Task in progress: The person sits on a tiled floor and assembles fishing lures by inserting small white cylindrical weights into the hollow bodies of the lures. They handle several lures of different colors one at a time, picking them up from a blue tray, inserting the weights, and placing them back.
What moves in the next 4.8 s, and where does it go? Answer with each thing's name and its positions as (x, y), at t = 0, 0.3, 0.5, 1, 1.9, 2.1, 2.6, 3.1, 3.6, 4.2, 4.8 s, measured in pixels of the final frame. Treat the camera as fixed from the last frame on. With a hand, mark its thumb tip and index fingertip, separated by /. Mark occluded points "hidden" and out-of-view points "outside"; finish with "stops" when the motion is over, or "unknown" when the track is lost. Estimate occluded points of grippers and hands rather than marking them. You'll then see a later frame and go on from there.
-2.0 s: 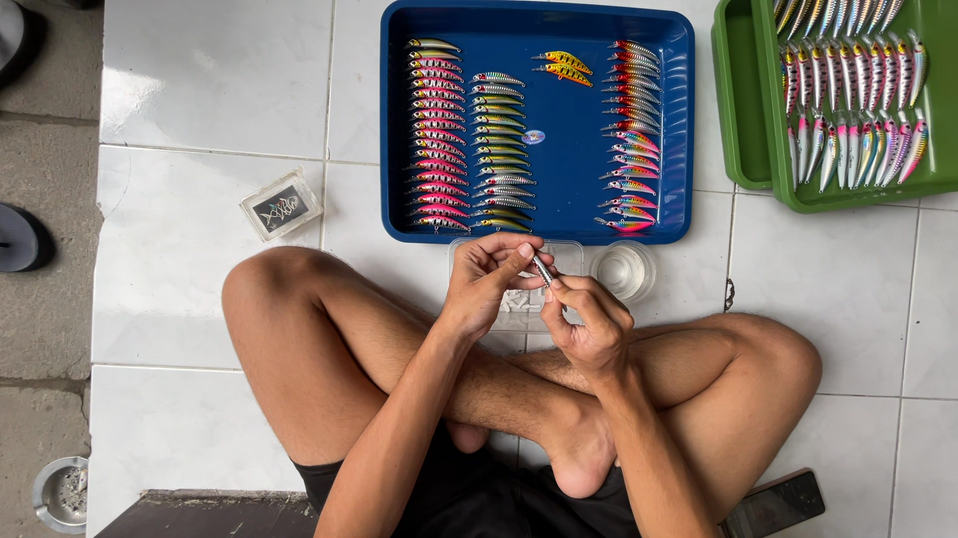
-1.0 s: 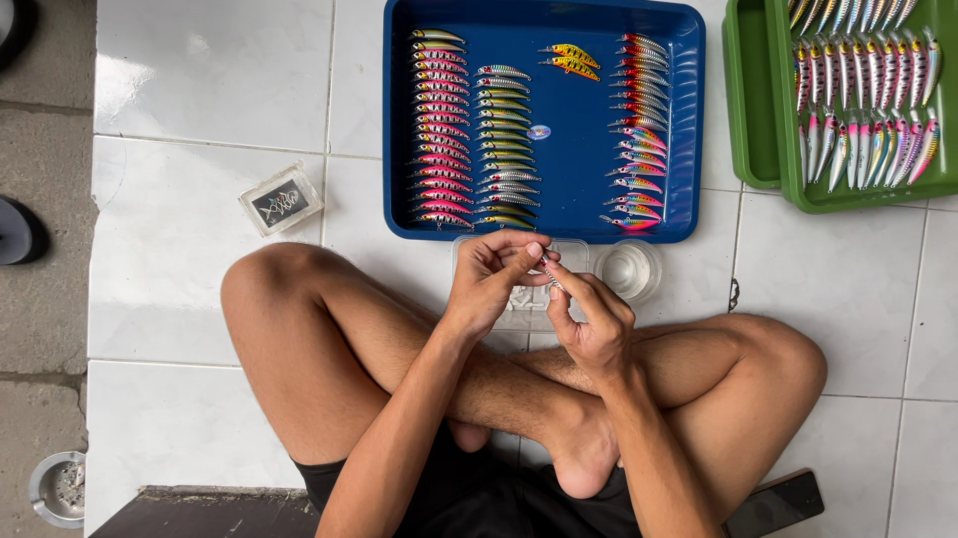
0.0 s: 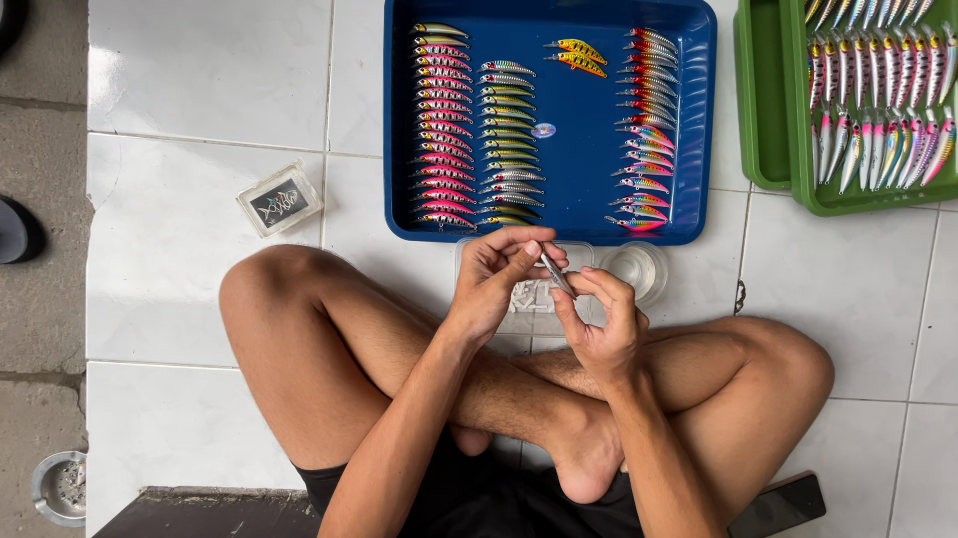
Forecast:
silver lure with dark markings: (555, 271) (549, 244) (547, 122) (502, 51) (508, 58) stops
yellow-orange striped lure: (582, 63) (582, 63) (582, 63) (582, 63) (582, 63) (582, 63) (568, 82) (579, 242) (559, 282) stops
left hand: (542, 243)/(554, 230) (525, 230)/(528, 206) (491, 210)/(501, 194) (534, 217)/(537, 216) (533, 217)/(540, 217) (530, 213)/(536, 215) (528, 213)/(532, 206) (542, 229)/(540, 208) (550, 251)/(555, 235) stops
right hand: (557, 286)/(584, 271) (560, 250)/(578, 237) (552, 128)/(567, 116) (512, 53)/(514, 36) outside/(610, 22) (603, 29)/(614, 54) (580, 102)/(580, 70) (592, 257)/(606, 233) (562, 297)/(576, 272) (558, 296)/(561, 276) (575, 295)/(580, 264)

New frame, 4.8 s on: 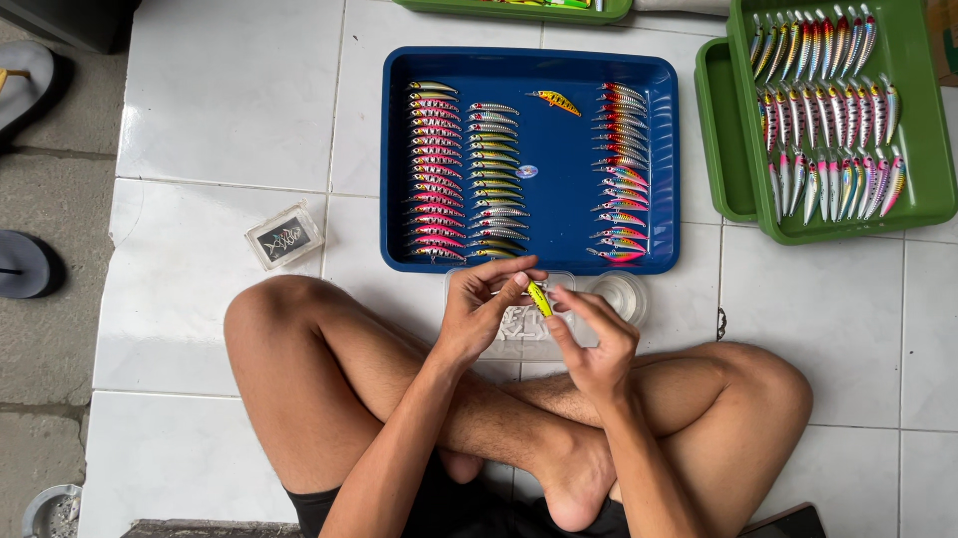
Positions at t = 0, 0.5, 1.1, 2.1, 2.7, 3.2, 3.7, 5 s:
yellow-orange striped lure: (539, 297) (529, 299) (541, 312) (543, 313) (544, 314) (542, 309) (546, 314) (487, 78)
left hand: (530, 275)/(537, 256) (517, 270)/(526, 254) (530, 276)/(538, 261) (534, 280)/(546, 264) (535, 283)/(548, 270) (534, 285)/(548, 272) (537, 287)/(552, 271) (480, 227)/(501, 239)
right hand: (553, 313)/(556, 284) (566, 307)/(556, 283) (534, 308)/(525, 298) (535, 314)/(533, 306) (539, 321)/(541, 315) (544, 318)/(542, 326) (540, 313)/(539, 300) (498, 87)/(501, 82)

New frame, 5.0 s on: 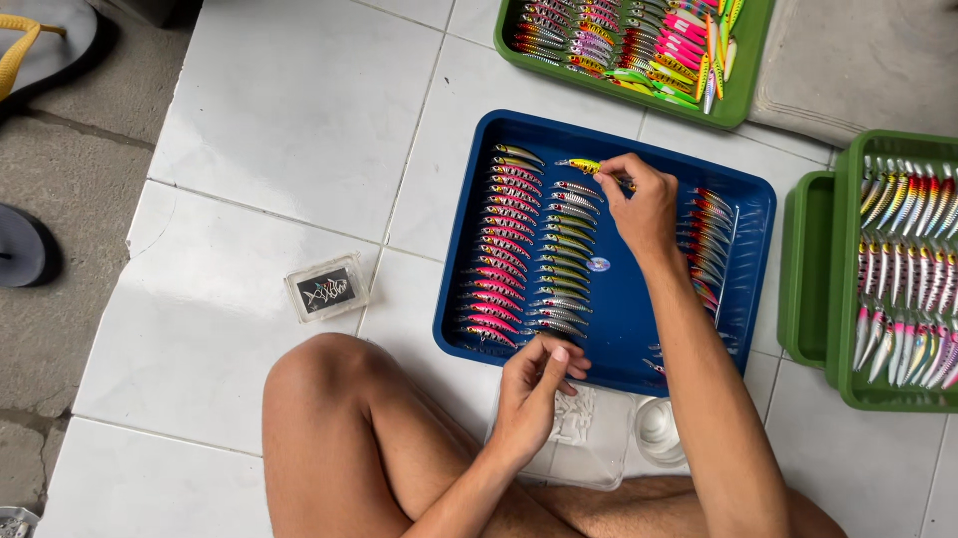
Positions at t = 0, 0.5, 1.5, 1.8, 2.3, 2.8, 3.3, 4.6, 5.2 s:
yellow-orange striped lure: hidden hidden (647, 256) (637, 453) (635, 499) (630, 491) (619, 464) (624, 495) (623, 492)
left hand: (562, 347)/(579, 359) (569, 349)/(582, 362) (579, 358)/(583, 352) (605, 396)/(605, 360) (605, 417)/(611, 392) (599, 410)/(604, 388) (594, 409)/(602, 389) (597, 409)/(607, 393) (600, 413)/(611, 396)
right hand: (595, 174)/(601, 172) (590, 182)/(589, 166) (638, 251)/(667, 221) (620, 430)/(655, 407) (615, 472)/(622, 467) (610, 462)/(621, 458) (598, 435)/(602, 445) (598, 467)/(606, 451) (601, 463)/(606, 449)

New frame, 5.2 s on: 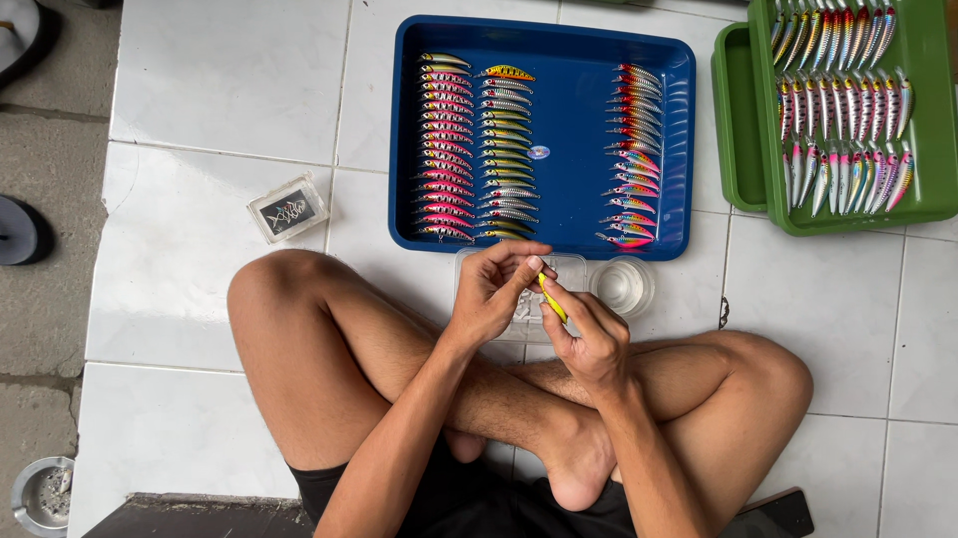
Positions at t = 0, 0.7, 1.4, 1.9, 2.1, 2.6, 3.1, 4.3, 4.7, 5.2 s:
yellow-orange striped lure: (552, 297) (551, 290) (553, 294) (552, 294) (550, 289) (546, 289) (540, 301) (537, 303) stops
right hand: (545, 298)/(543, 280) (549, 302)/(563, 272) (545, 299)/(539, 274) (544, 295)/(538, 270) (573, 298)/(569, 280) (628, 310)/(613, 294) (554, 346)/(542, 294) (571, 357)/(532, 298) (564, 353)/(536, 285) (565, 358)/(533, 299)

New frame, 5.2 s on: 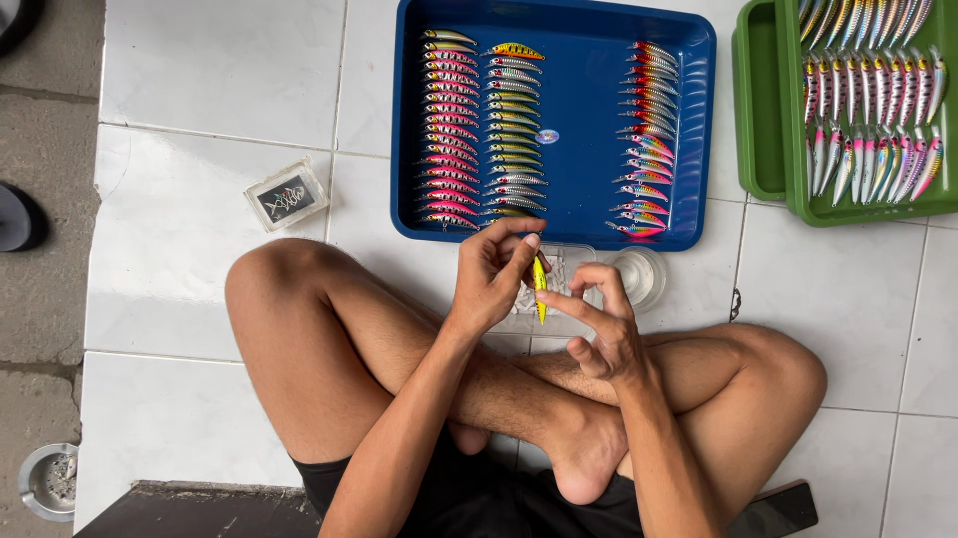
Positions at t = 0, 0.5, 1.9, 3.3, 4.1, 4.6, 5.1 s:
yellow-orange striped lure: (540, 288) (539, 287) hidden (557, 263) (547, 256) (540, 247) (542, 250)
left hand: (536, 239)/(545, 223) (535, 238)/(546, 225) (563, 268)/(562, 242) (532, 231)/(523, 212) (528, 228)/(519, 209) (518, 224)/(507, 207) (521, 222)/(507, 204)
right hand: (574, 353)/(541, 291) (584, 358)/(547, 298) (567, 279)/(609, 206) (556, 276)/(577, 257) (553, 305)/(545, 261) (538, 302)/(535, 247) (549, 315)/(535, 257)

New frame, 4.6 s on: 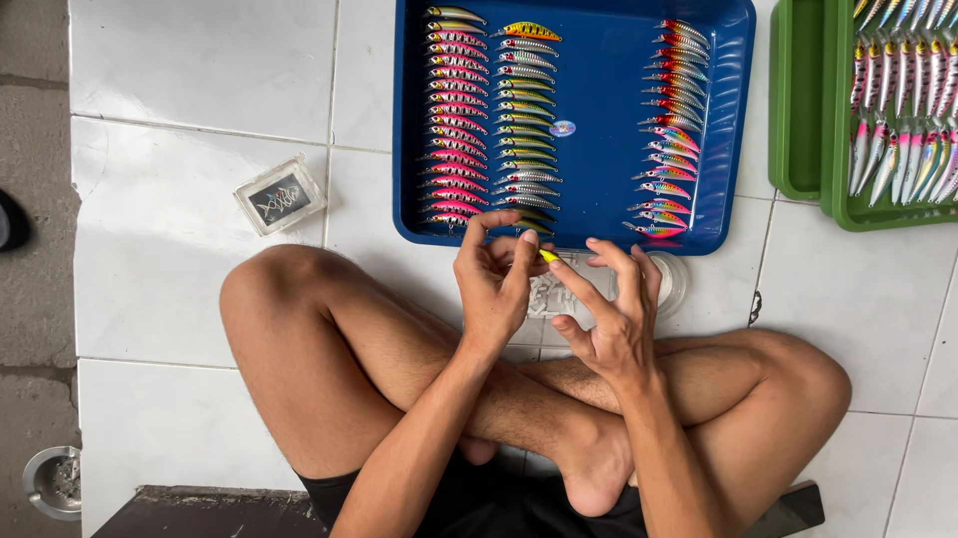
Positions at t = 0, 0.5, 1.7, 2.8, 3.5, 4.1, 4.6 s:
yellow-orange striped lure: (555, 262) (557, 264) (544, 207) (523, 6) (543, 17) stops
left hand: (531, 235)/(519, 214) (535, 234)/(519, 212) (492, 219)/(491, 197) (547, 213)/(554, 218) (575, 240)/(561, 242) (583, 266)/(562, 251) (583, 266)/(561, 249)
right hand: (553, 325)/(550, 262) (565, 341)/(550, 272) (558, 208)/(558, 189) (555, 1)/outside (715, 225)/(741, 198) (709, 227)/(722, 201) (636, 235)/(640, 225)

